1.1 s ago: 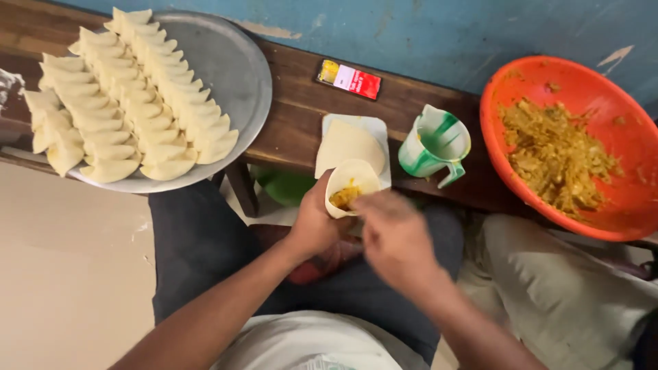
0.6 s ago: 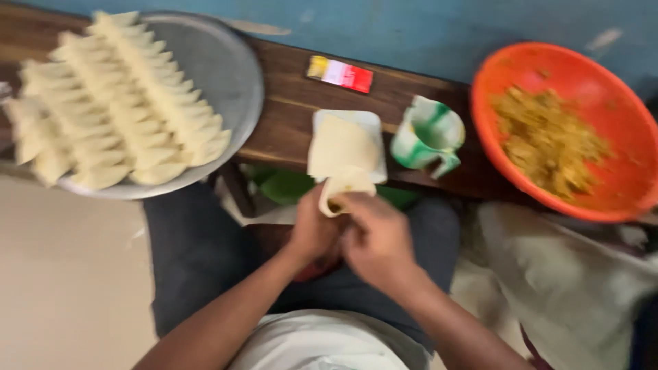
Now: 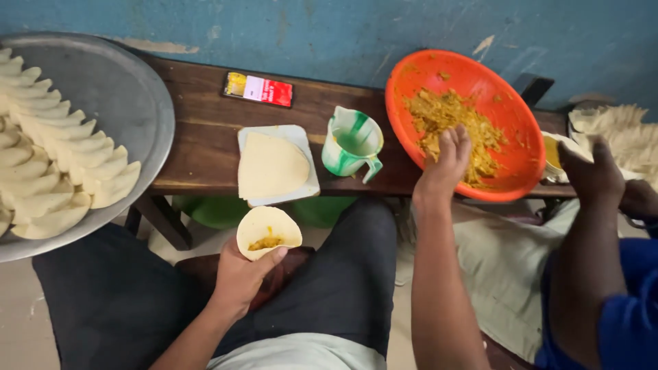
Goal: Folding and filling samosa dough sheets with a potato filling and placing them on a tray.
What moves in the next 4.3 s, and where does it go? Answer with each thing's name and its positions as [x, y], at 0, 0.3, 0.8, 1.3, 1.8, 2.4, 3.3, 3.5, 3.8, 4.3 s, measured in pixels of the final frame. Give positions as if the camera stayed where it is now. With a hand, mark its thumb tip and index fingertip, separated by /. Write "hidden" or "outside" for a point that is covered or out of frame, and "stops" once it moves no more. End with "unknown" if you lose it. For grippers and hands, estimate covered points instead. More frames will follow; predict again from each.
filled samosa dough cone: [267, 232] [264, 228] [257, 209] [240, 207] [240, 228] [263, 233] [243, 229] [248, 227] [221, 244] [276, 275]
left hand: [285, 251]/[281, 232] [282, 248]/[277, 223] [273, 241]/[264, 192] [266, 239]/[256, 198] [273, 247]/[261, 186] [287, 248]/[291, 224] [235, 249]/[260, 205] [244, 248]/[262, 195] [176, 200]/[233, 189] [226, 217]/[308, 205]
right hand: [449, 136]/[461, 124] [359, 128]/[357, 134] [238, 295]/[229, 229] [298, 189]/[297, 179] [263, 234]/[245, 218] [254, 235]/[254, 219] [287, 228]/[292, 215] [276, 224]/[275, 206] [245, 223]/[250, 208] [238, 312]/[289, 198]

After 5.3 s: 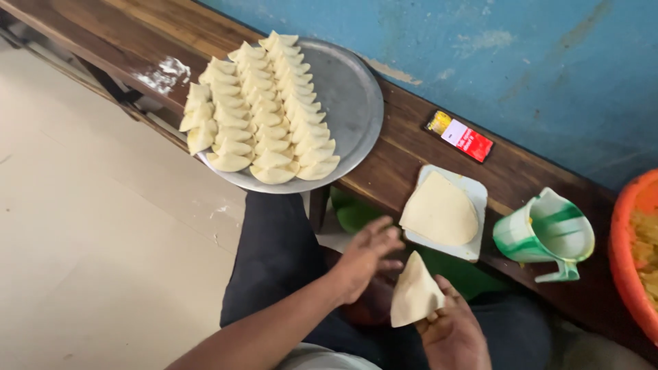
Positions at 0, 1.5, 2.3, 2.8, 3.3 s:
filled samosa dough cone: [414, 294] [359, 183] [328, 162] stops
flat dough sheet: [440, 210] [440, 210] [440, 210] [430, 211] [405, 193]
left hand: [395, 238]/[394, 221] [305, 207]/[331, 210] [344, 212]/[353, 221] [355, 223]/[359, 224] [373, 208]/[378, 217]
right hand: [450, 299]/[438, 279] [366, 181]/[371, 159] [448, 175]/[448, 169] [448, 182]/[447, 178] [416, 167]/[420, 168]

